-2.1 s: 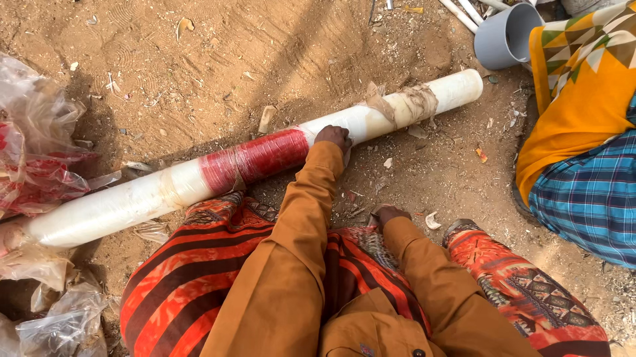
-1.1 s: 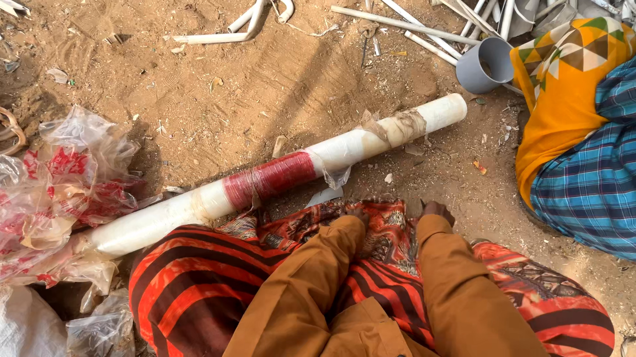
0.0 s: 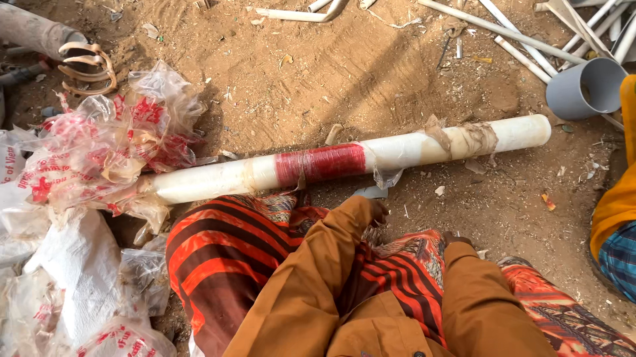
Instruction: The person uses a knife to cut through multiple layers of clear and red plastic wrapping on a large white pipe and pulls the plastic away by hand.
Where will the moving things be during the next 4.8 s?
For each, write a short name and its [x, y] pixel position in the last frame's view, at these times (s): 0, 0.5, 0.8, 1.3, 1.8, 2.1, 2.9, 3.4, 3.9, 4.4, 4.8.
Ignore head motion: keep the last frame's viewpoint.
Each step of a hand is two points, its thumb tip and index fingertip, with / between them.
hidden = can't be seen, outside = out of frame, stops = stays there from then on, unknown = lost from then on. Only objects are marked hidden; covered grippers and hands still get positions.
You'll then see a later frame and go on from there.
small knife: hidden [454, 192] [429, 171] [439, 211] [446, 229] [447, 239] [429, 229] [434, 212] [427, 190] [422, 156] [437, 150]
left hand: [379, 224]/[384, 207] [344, 190]/[343, 178] [405, 179]/[404, 169] [423, 163]/[426, 160] [429, 202]/[431, 184] [426, 192]/[424, 190] [49, 162]/[26, 141] [329, 143]/[330, 125] [384, 160]/[389, 152] [384, 157]/[388, 155] [384, 158]/[386, 157]
right hand: [450, 232]/[456, 229] [435, 192]/[448, 185] [410, 167]/[415, 165] [442, 181]/[455, 175] [447, 194]/[447, 186] [447, 208]/[453, 195] [439, 201]/[433, 201] [439, 197]/[437, 198] [424, 195]/[421, 195] [416, 162]/[432, 158] [421, 155]/[431, 157]

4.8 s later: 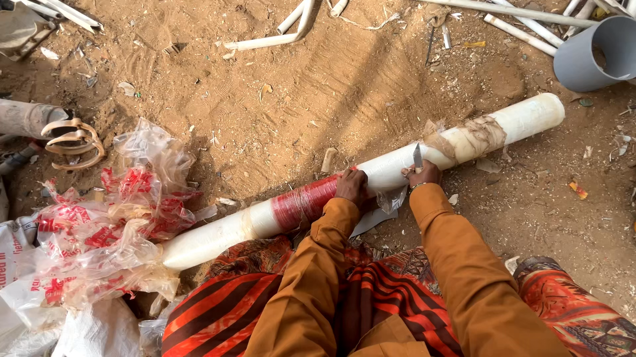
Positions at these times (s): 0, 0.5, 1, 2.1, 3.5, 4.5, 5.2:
large white pipe with red band: [313, 199] [319, 204] [318, 206] [315, 208] [318, 212] stops
small knife: [417, 162] [409, 166] [386, 184] [366, 183] [369, 190] [374, 179] [399, 201]
left hand: [364, 183]/[365, 181] [340, 176]/[339, 172] [361, 181]/[355, 175] [362, 185]/[360, 183] [346, 182]/[351, 161] [363, 183]/[364, 179] [353, 175]/[355, 170]
right hand: [403, 170]/[413, 169] [398, 170]/[418, 164] [388, 187]/[391, 178] [369, 180]/[367, 182] [374, 186]/[373, 187] [368, 189]/[372, 180] [381, 203]/[388, 190]

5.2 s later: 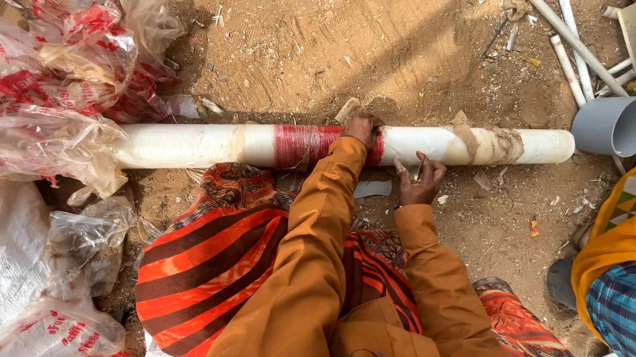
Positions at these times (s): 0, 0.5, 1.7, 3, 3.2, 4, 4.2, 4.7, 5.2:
large white pipe with red band: [330, 146] [328, 142] [331, 126] [331, 121] [327, 116] stops
small knife: [417, 174] [400, 142] [423, 119] [405, 144] [406, 142] [406, 151] [408, 151] [401, 167] [402, 191]
strip of clear plastic wrap: [401, 171] hidden hidden [384, 141] [386, 139] [389, 142] [387, 141] [390, 146] [393, 160]
left hand: [376, 128]/[380, 123] [379, 160]/[379, 133] [365, 149]/[361, 113] [354, 143]/[354, 107] [350, 144]/[350, 99] [339, 106]/[339, 100] [290, 77]/[286, 90] [349, 126]/[346, 99] [342, 100]/[342, 90]
right hand: [398, 168]/[413, 158] [390, 143]/[395, 143] [412, 116]/[409, 121] [385, 151]/[383, 146] [386, 155]/[387, 154] [395, 149]/[401, 149] [399, 149]/[404, 147] [390, 164]/[397, 167] [393, 183]/[398, 189]

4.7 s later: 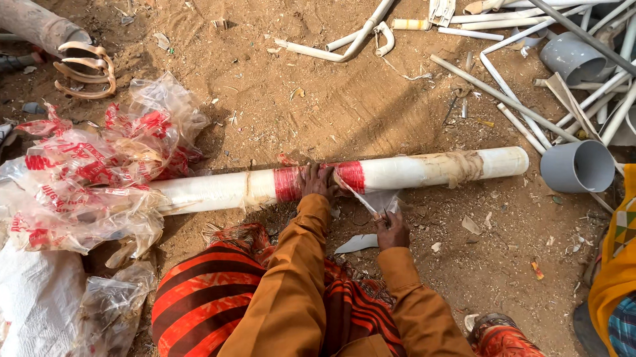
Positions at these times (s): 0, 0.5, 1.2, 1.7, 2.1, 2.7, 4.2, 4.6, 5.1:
large white pipe with red band: [322, 180] [320, 181] [320, 184] [320, 183] [326, 182] [330, 176] [327, 190] [331, 193] [333, 195]
small knife: [386, 218] [384, 234] [424, 237] [427, 231] [423, 242] [402, 185] [400, 236] [403, 210] [391, 191]
strip of clear plastic wrap: [374, 201] [374, 209] [385, 213] [382, 210] [389, 208] [374, 199] [375, 231] [379, 235] [383, 238]
left hand: [339, 189]/[333, 168] [331, 169]/[331, 162] [341, 183]/[327, 183] [331, 184]/[326, 189] [348, 184]/[347, 178] [333, 185]/[329, 180] [357, 202]/[358, 188] [364, 214]/[366, 206] [379, 203]/[377, 208]
right hand: [375, 216]/[383, 218] [376, 229]/[381, 233] [401, 234]/[405, 224] [409, 221]/[427, 217] [435, 229]/[431, 227] [382, 193]/[389, 190] [397, 238]/[398, 229] [405, 222]/[404, 213] [389, 189]/[393, 194]

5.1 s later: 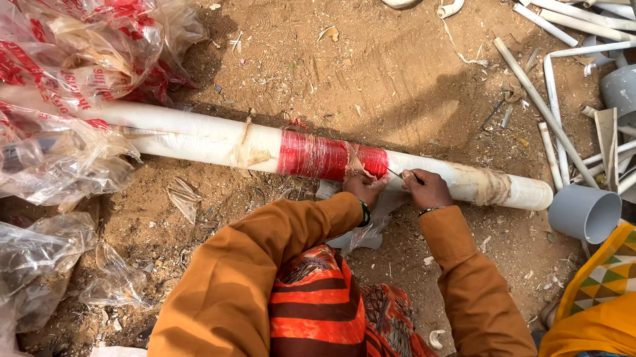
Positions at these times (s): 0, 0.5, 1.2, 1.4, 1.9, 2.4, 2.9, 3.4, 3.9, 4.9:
small knife: [402, 176] [383, 177] [376, 188] [380, 190] [390, 199] [394, 205] [421, 228] [376, 200] [369, 204] [465, 317]
strip of clear plastic wrap: [372, 220] [367, 217] [361, 222] [361, 222] [370, 227] [368, 225] [371, 220] [360, 221] [357, 225] [430, 273]
left hand: [382, 184]/[376, 188] [367, 194]/[365, 192] [361, 198]/[352, 195] [363, 197]/[354, 194] [363, 205]/[358, 205] [363, 202]/[357, 202] [367, 196]/[361, 196] [352, 187]/[348, 158] [341, 180]/[352, 140] [341, 193]/[365, 190]
right hand: [403, 173]/[403, 179] [390, 180]/[388, 174] [391, 186]/[384, 182] [392, 192]/[385, 187] [407, 206]/[403, 199] [400, 215]/[397, 205] [409, 232]/[425, 218] [362, 198]/[379, 193] [360, 203]/[373, 208] [447, 302]/[448, 301]

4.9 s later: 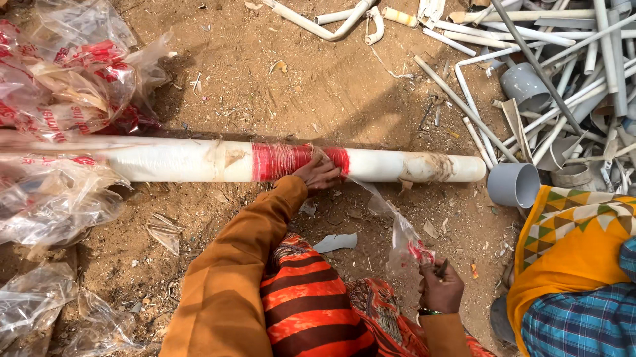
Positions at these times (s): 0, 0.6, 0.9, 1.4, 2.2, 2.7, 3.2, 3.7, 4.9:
large white pipe with red band: [301, 163] [306, 154] [306, 151] [299, 155] [290, 150] [292, 148] [303, 135] [295, 137] [327, 135]
small knife: [440, 271] [449, 227] [365, 197] [387, 205] [389, 230] [449, 243] [390, 179] [405, 143] [426, 220]
strip of clear plastic wrap: [405, 243] [394, 227] [352, 214] [357, 220] [373, 241] [420, 255] [157, 103] hidden hidden
left hand: [316, 188]/[337, 181] [338, 169]/[343, 165] [329, 165]/[338, 154] [332, 137]/[331, 136] [338, 162]/[343, 139] [351, 189]/[362, 153] [158, 127]/[154, 120] [123, 106]/[122, 97] [413, 158]/[415, 156]
right hand: [424, 261]/[424, 261] [429, 217]/[442, 210] [348, 198]/[349, 201] [384, 192]/[377, 190] [384, 228]/[384, 229] [434, 235]/[441, 231] [381, 177]/[385, 181] [398, 146]/[407, 136] [424, 231]/[424, 233]

